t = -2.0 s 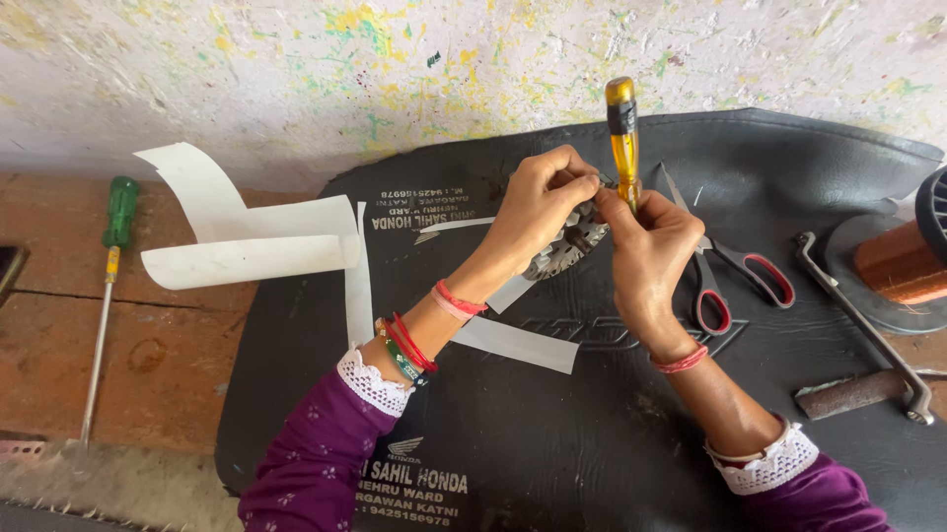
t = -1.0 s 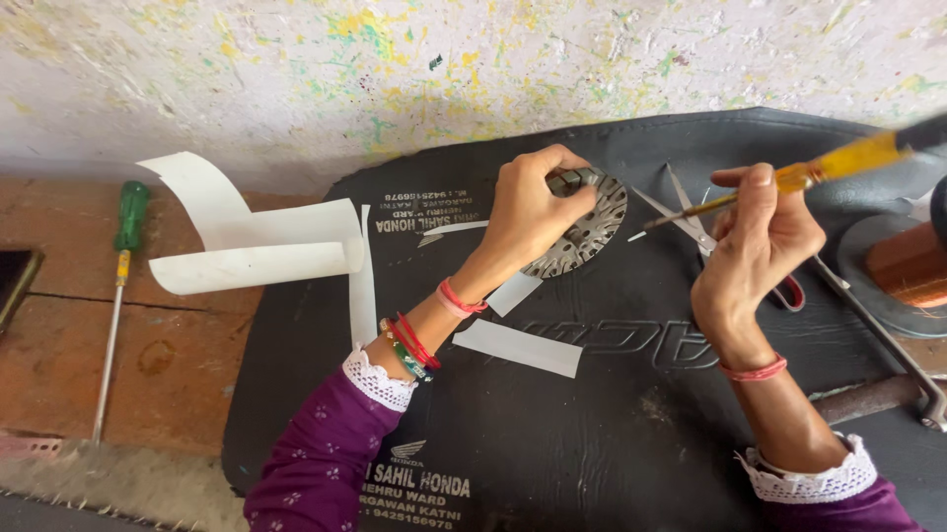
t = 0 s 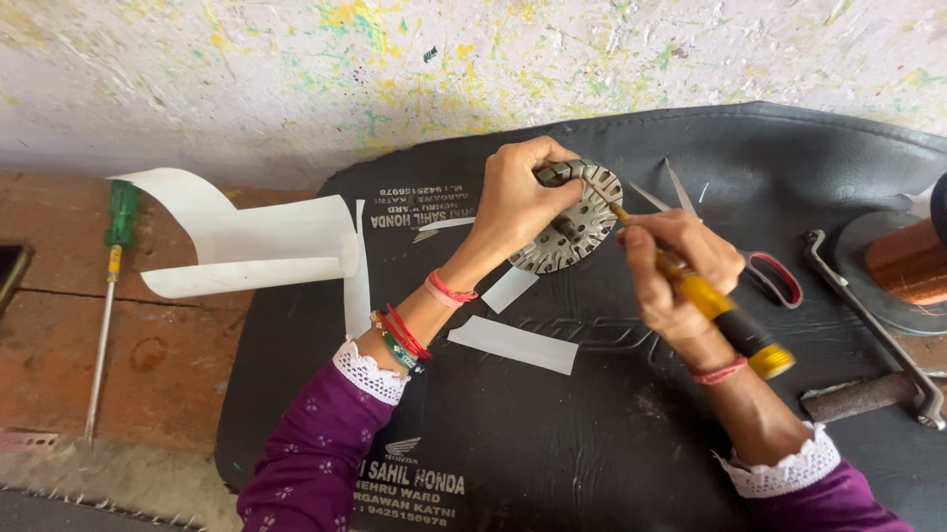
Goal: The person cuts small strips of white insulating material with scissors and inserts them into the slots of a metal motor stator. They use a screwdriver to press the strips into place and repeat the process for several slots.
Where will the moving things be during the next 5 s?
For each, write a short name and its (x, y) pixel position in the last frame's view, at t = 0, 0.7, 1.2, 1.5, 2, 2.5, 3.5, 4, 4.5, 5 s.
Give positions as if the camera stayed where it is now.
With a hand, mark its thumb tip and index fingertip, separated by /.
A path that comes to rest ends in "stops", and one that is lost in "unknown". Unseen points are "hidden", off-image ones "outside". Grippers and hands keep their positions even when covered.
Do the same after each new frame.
yellow-handled screwdriver: (681, 275) (660, 277) (672, 267) (694, 244) (698, 238) (749, 202) (637, 296) stops
left hand: (579, 183)/(580, 168) (571, 156)/(565, 165) (573, 165)/(565, 165) (571, 167)/(565, 161) (570, 166)/(566, 159) (540, 156)/(554, 164) (573, 180)/(570, 175) (576, 186)/(580, 163) (583, 185)/(576, 168) (569, 209)/(583, 166)
right hand: (640, 224)/(636, 223) (610, 239)/(610, 227) (632, 227)/(625, 215) (655, 209)/(638, 203) (665, 205)/(642, 204) (716, 190)/(713, 218) (592, 172)/(593, 157) (609, 177)/(599, 160) (610, 184)/(596, 158) (617, 184)/(599, 158)

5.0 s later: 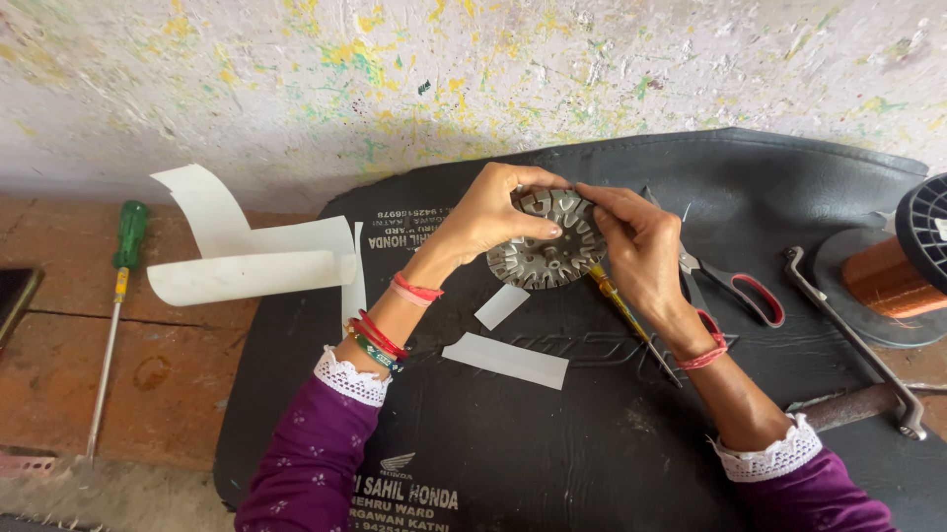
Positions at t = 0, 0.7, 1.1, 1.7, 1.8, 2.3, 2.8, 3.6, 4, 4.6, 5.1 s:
red and black scissors: (691, 265) (691, 265) (691, 265) (691, 265) (691, 265) (691, 265) (691, 265) (691, 265) (691, 265) (690, 279) (691, 233)
short white insulating strip: (502, 306) (502, 306) (502, 306) (502, 306) (502, 306) (517, 312) (589, 302) (602, 315) (619, 296) (641, 225) (625, 189)
left hand: (557, 233)/(570, 193) (541, 185)/(549, 185) (530, 172)/(538, 188) (484, 264)/(486, 263) (497, 282)/(498, 284) (495, 306)/(502, 302) (591, 324)/(578, 300) (588, 324)/(583, 322) (598, 300)/(607, 284) (625, 229)/(630, 225) (611, 198)/(622, 182)
right hand: (601, 211)/(584, 186) (635, 208)/(614, 189) (639, 253)/(649, 235) (674, 252)/(681, 245) (672, 253)/(676, 242) (670, 259)/(684, 252) (652, 278)/(657, 271) (733, 307)/(755, 300) (729, 332)/(746, 298) (727, 339)/(752, 326) (714, 338)/(694, 317)

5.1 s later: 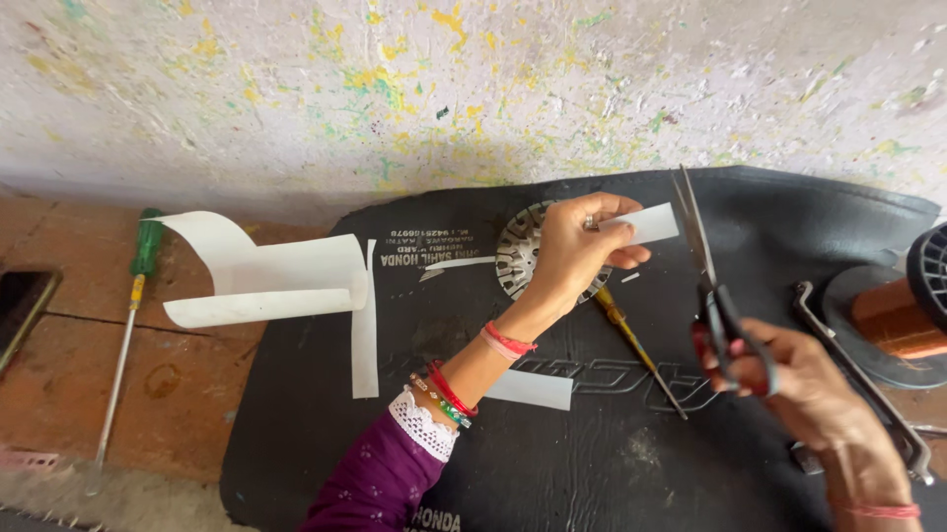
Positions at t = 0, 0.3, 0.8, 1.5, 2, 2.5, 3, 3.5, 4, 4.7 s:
red and black scissors: (710, 284) (776, 288) (710, 303) (647, 272) (649, 275) (636, 276) (639, 279) (642, 283) (637, 282) (626, 285)
short white insulating strip: (642, 226) (637, 226) (629, 225) (597, 214) (610, 204) (634, 221) (640, 228) (642, 228) (635, 227) (626, 232)
left hand: (627, 229)/(638, 213) (623, 229)/(626, 226) (625, 235)/(637, 201) (606, 204)/(604, 192) (610, 199)/(607, 188) (624, 222)/(626, 196) (630, 224)/(630, 207) (632, 225)/(630, 206) (628, 220)/(612, 177) (606, 205)/(638, 204)
right hand: (728, 373)/(708, 348) (708, 349)/(712, 334) (672, 352)/(681, 354) (616, 317)/(621, 320) (629, 329)/(622, 317) (615, 332)/(614, 325) (618, 333)/(617, 339) (621, 345)/(625, 355) (614, 341)/(620, 356) (614, 339)/(629, 370)

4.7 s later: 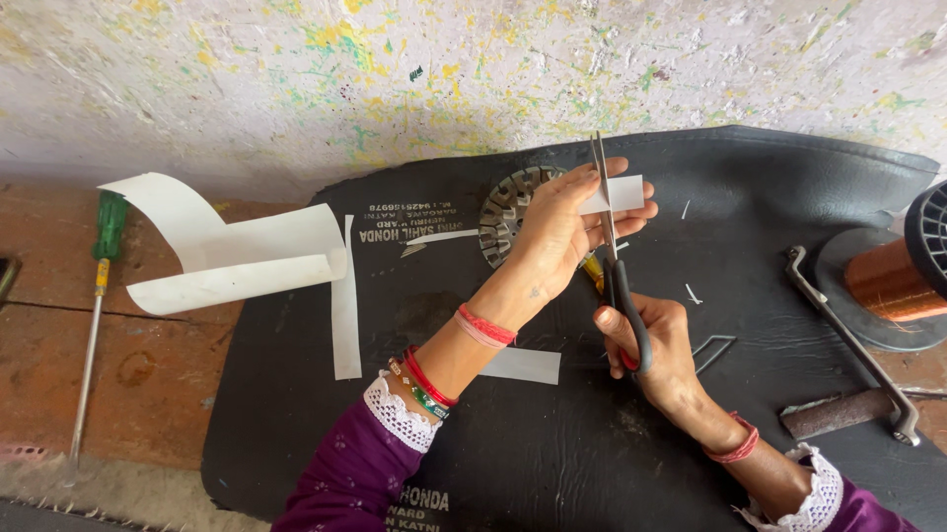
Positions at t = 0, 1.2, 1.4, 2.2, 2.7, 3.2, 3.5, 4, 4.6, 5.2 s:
red and black scissors: (613, 254) (730, 261) stops
short white insulating strip: (613, 195) (630, 288) (635, 285) (653, 276) (645, 284) (645, 288) stops
left hand: (591, 169)/(626, 166) (620, 275)/(648, 213) (616, 269)/(652, 200) (645, 267)/(641, 261) (627, 267)/(636, 260) (630, 264)/(651, 244) (632, 268)/(650, 248) (634, 272)/(654, 252) (629, 285)/(650, 254) (628, 279)/(657, 241)
right hand: (600, 311)/(617, 342) (645, 305)/(660, 264) (622, 307)/(633, 264) (637, 290)/(657, 253) (656, 283)/(656, 267) (656, 284)/(654, 272) stops

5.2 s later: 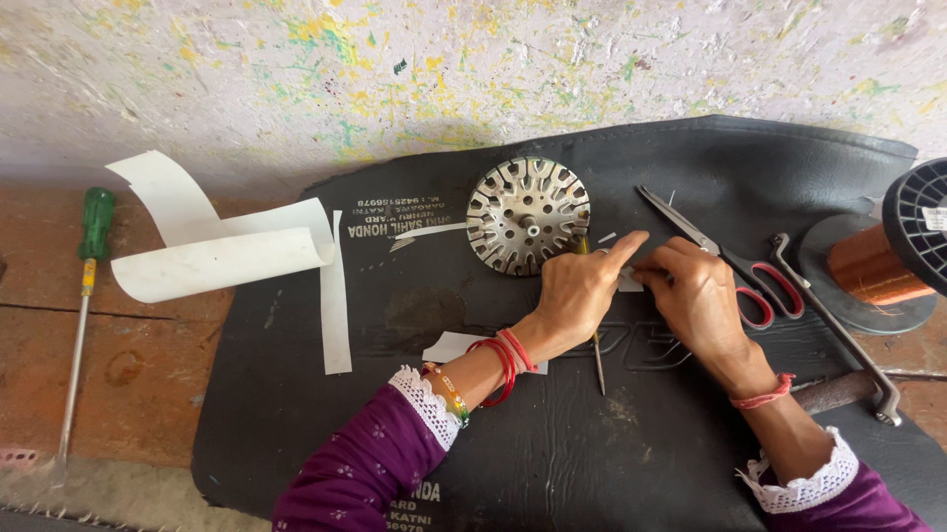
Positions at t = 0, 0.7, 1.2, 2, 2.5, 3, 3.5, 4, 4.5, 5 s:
short white insulating strip: (630, 281) (635, 282) (638, 285) hidden hidden (625, 278) (634, 282) (622, 295) (611, 291) (616, 286)
left hand: (614, 268)/(641, 228) (619, 275)/(648, 235) (621, 277)/(645, 239) (614, 287)/(640, 240) (609, 298)/(637, 241) (608, 297)/(616, 281) (622, 292)/(627, 280) (606, 291)/(604, 288) (595, 279)/(610, 265) (615, 300)/(603, 295)
right hand: (642, 272)/(640, 263) (652, 272)/(647, 268) (653, 273)/(651, 274) (657, 286)/(653, 274) (651, 286)/(652, 270) (684, 236)/(680, 229) (649, 271)/(640, 265) (647, 296)/(632, 287) (623, 293)/(626, 281) (686, 253)/(686, 237)

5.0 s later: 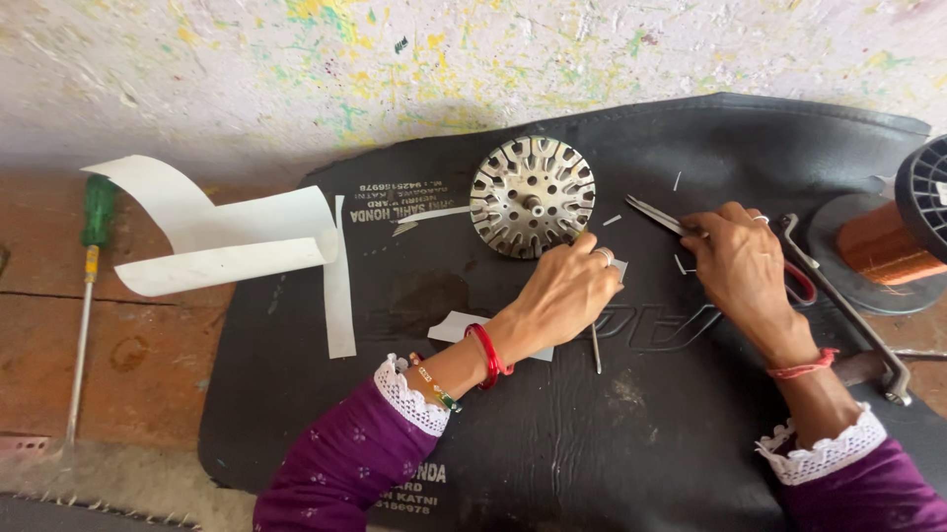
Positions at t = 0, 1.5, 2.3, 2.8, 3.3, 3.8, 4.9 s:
red and black scissors: (706, 239) (686, 289) (685, 288) (685, 293) (682, 296) stops
left hand: (616, 284)/(604, 280) (613, 307)/(607, 278) (613, 313)/(606, 284) (606, 313)/(607, 269) stops
right hand: (687, 237)/(687, 220) (672, 294)/(663, 276) (674, 292)/(670, 277) (670, 295)/(662, 279) (670, 301)/(663, 284) stops

